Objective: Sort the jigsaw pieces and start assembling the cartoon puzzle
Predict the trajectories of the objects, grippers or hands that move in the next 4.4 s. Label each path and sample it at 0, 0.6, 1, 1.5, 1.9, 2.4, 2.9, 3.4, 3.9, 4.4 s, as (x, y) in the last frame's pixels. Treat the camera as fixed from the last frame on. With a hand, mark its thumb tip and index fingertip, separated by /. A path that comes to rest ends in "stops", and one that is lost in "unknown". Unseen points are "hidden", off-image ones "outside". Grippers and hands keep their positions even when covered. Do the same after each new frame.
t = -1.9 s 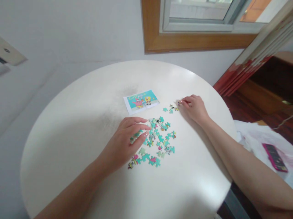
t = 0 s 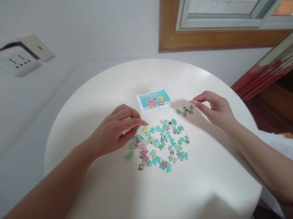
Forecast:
black and white patterned jigsaw piece: (170, 123) (170, 123) (170, 123) (170, 125) (168, 132) (191, 101) (187, 104) stops
left hand: (137, 125)/(147, 126) (136, 125)/(146, 125) (136, 125)/(147, 126) (138, 127)/(148, 128) (137, 126)/(147, 128) (138, 127)/(148, 129) (139, 127)/(149, 130) (138, 125)/(147, 126) (136, 125)/(142, 127) (141, 134)/(147, 133)
right hand: (194, 102)/(192, 105) (191, 111)/(185, 113) (173, 125)/(169, 120) (172, 127)/(171, 124) (170, 133)/(172, 133) (194, 99)/(195, 103) (189, 100)/(190, 103) (193, 97)/(193, 100) (187, 109)/(182, 110) (182, 119)/(175, 120)

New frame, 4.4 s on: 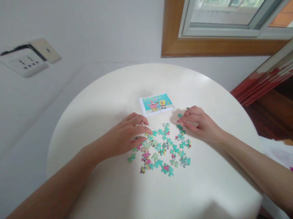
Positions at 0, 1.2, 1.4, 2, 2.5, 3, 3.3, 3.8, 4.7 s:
turquoise jigsaw piece: (151, 138) (150, 141) (150, 142) (165, 137) (184, 117) (190, 119) (192, 121) stops
left hand: (144, 136)/(150, 136) (147, 141)/(150, 140) (147, 143)/(149, 144) (161, 136)/(163, 137) (160, 135)/(165, 133) (154, 128)/(160, 127) (154, 128)/(159, 127) (149, 123)/(154, 122) (145, 129)/(154, 130)
right hand: (184, 123)/(178, 124) (183, 125)/(177, 127) (183, 125)/(177, 126) (169, 138)/(168, 141) (185, 117)/(184, 121) (190, 117)/(190, 119) (194, 118)/(193, 119) (195, 124)/(191, 121) (188, 154)/(184, 156)

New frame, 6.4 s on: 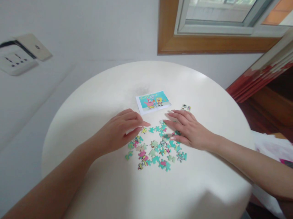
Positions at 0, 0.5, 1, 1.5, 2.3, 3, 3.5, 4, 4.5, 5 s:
left hand: (141, 127)/(150, 127) (140, 128)/(149, 128) (139, 127)/(148, 127) (132, 134)/(139, 135) (139, 148)/(138, 152) (145, 135)/(149, 136) (148, 142)/(151, 139) (143, 135)/(151, 137) (148, 141)/(148, 138) (144, 133)/(143, 135)
right hand: (171, 140)/(165, 123) (178, 144)/(167, 131) (178, 143)/(168, 131) (178, 141)/(167, 126) (177, 141)/(166, 128) (178, 141)/(167, 129) stops

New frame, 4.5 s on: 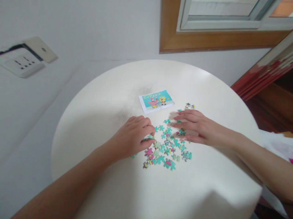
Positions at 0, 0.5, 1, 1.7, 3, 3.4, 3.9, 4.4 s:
pale green jigsaw piece: (155, 139) (155, 139) (155, 139) (155, 139) (155, 139) (155, 137) (156, 136) (170, 114)
left hand: (153, 140)/(152, 137) (148, 131)/(147, 133) (151, 143)/(154, 137) (152, 141)/(154, 136) (149, 140)/(151, 136) (150, 139)/(151, 135) (150, 140)/(151, 138) (152, 132)/(155, 128)
right hand: (182, 140)/(172, 130) (183, 139)/(172, 129) (183, 138)/(173, 129) (183, 139)/(172, 127) (158, 138)/(154, 135) (160, 136)/(156, 135) (159, 137)/(155, 134) (171, 112)/(171, 116)

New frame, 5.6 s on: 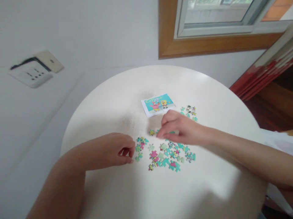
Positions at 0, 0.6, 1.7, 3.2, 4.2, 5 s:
green and turquoise jigsaw piece: (139, 156) (141, 157) (184, 104) hidden hidden hidden
light green jigsaw piece: (138, 148) (138, 148) (140, 147) (163, 136) (164, 136) (163, 132)
left hand: (126, 158)/(128, 162) (124, 151)/(125, 155) (134, 149)/(134, 149) (161, 131)/(158, 139) (160, 133)/(158, 139) (161, 135)/(162, 129)
right hand: (163, 134)/(159, 136) (146, 156)/(143, 156) (186, 107)/(186, 108) (168, 138)/(166, 140) (169, 139)/(167, 140) (167, 132)/(166, 135)

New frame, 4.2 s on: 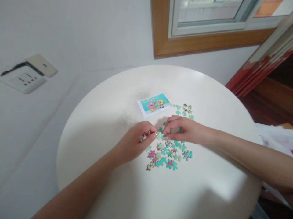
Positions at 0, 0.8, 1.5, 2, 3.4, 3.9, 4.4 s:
light green jigsaw piece: (160, 136) (160, 132) (159, 130) (159, 130) (181, 100) hidden hidden
left hand: (156, 133)/(155, 139) (158, 135)/(159, 129) (157, 132)/(156, 127) (157, 132)/(156, 128) (147, 122)/(150, 115) (138, 130)/(141, 129) (141, 133)/(144, 133)
right hand: (165, 139)/(163, 139) (163, 131)/(162, 135) (164, 128)/(163, 132) (164, 128)/(162, 132) (182, 101)/(184, 102) (182, 103)/(179, 105) (177, 122)/(169, 124)

